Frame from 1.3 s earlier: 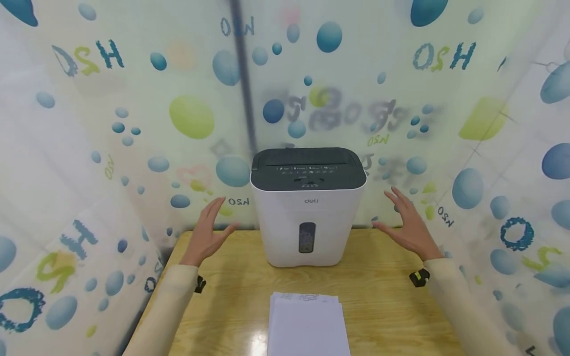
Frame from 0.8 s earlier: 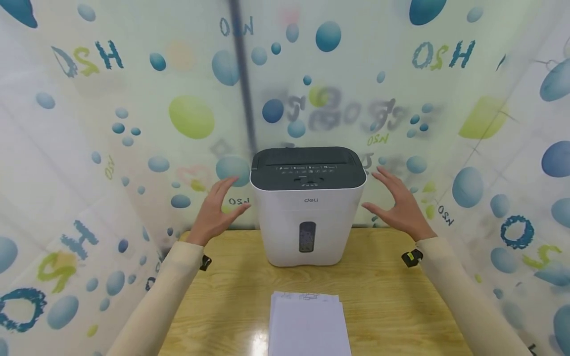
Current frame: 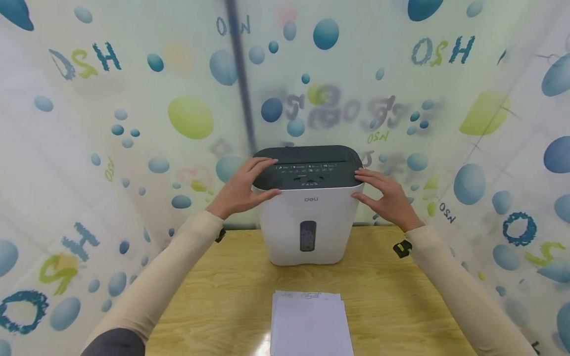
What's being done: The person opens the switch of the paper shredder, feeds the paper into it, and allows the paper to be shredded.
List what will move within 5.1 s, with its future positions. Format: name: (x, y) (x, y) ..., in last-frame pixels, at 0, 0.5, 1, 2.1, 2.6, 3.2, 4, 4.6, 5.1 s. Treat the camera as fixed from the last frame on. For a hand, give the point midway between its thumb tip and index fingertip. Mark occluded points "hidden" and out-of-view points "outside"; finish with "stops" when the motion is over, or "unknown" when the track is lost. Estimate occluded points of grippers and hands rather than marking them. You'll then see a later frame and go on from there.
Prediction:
left hand: (273, 177) (290, 177) (307, 186) (306, 189) (306, 190) (308, 186) (293, 165) (250, 170) (230, 202)
right hand: (351, 187) (350, 187) (350, 186) (350, 187) (349, 187) (349, 187) (351, 186) (366, 185) (373, 200)

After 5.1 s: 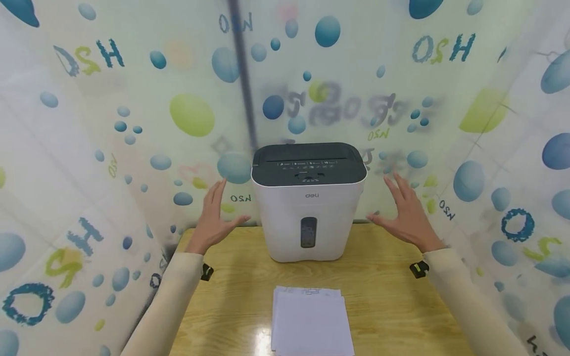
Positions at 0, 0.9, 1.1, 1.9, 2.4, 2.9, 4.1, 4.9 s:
left hand: (232, 198) (245, 247) (251, 258) (280, 295) (288, 316) (287, 319) (283, 309) (275, 298)
right hand: (373, 197) (357, 239) (350, 252) (328, 292) (323, 309) (323, 310) (329, 304) (333, 297)

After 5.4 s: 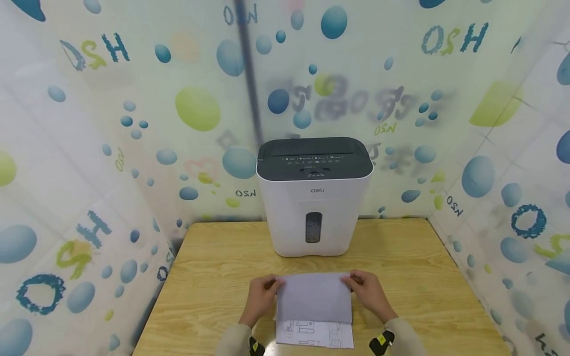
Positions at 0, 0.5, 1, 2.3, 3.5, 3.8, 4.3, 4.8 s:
blank white paper sheet: (314, 298) (316, 282) (315, 267) (313, 213) (317, 167) (316, 154) (313, 137) (312, 127)
left hand: (280, 283) (280, 270) (278, 254) (273, 203) (273, 152) (269, 141) (268, 127) (268, 117)
right hand: (339, 281) (342, 266) (340, 252) (348, 202) (355, 148) (354, 135) (348, 119) (342, 110)

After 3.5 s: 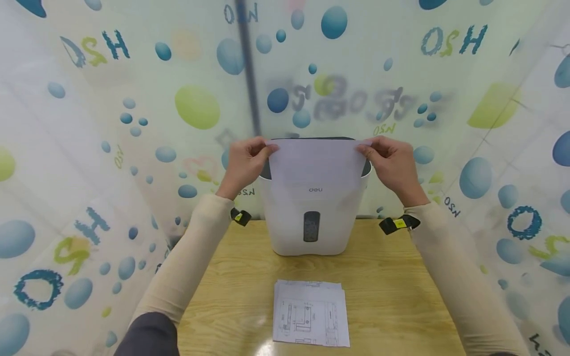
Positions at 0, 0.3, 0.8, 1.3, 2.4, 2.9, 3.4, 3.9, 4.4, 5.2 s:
blank white paper sheet: (315, 166) (315, 153) (312, 136) (311, 127) (311, 132) (310, 134) (311, 139) (312, 142) (312, 148) hidden
left hand: (272, 151) (268, 140) (267, 126) (268, 116) (274, 123) (268, 128) (271, 134) (274, 141) (280, 136) (269, 117)
right hand: (354, 148) (352, 135) (347, 119) (341, 110) (339, 117) (338, 122) (339, 129) (338, 135) (338, 137) (342, 129)

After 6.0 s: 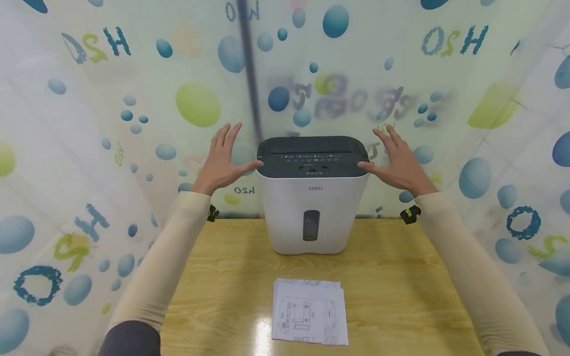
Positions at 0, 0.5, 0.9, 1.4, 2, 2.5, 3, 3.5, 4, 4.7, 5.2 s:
left hand: (245, 143) (239, 168) (239, 191) (252, 221) (265, 254) (275, 279) (291, 305) (293, 319) (293, 314) (295, 324) (295, 321)
right hand: (363, 146) (371, 172) (370, 194) (360, 220) (342, 256) (323, 291) (317, 314) (316, 317) (316, 320) stops

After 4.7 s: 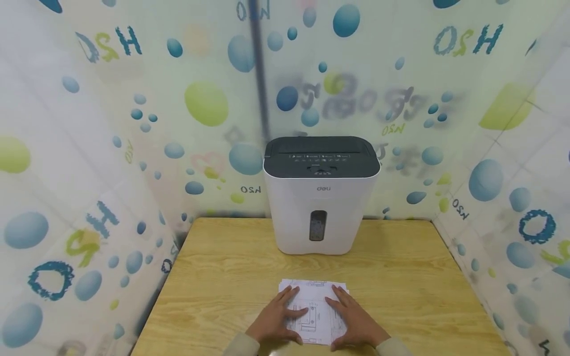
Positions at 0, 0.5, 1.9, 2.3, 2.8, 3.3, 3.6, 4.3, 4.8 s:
paper sheet with printed drawing: (314, 312) (315, 313) (317, 294) (314, 284) (317, 281) (319, 262) (319, 249) (322, 220) (325, 199)
left hand: (301, 325) (301, 322) (288, 300) (281, 282) (281, 270) (283, 252) (283, 237) (283, 210) (285, 186)
right hand: (322, 322) (322, 323) (339, 291) (336, 279) (339, 263) (344, 245) (345, 232) (351, 204) (357, 181)

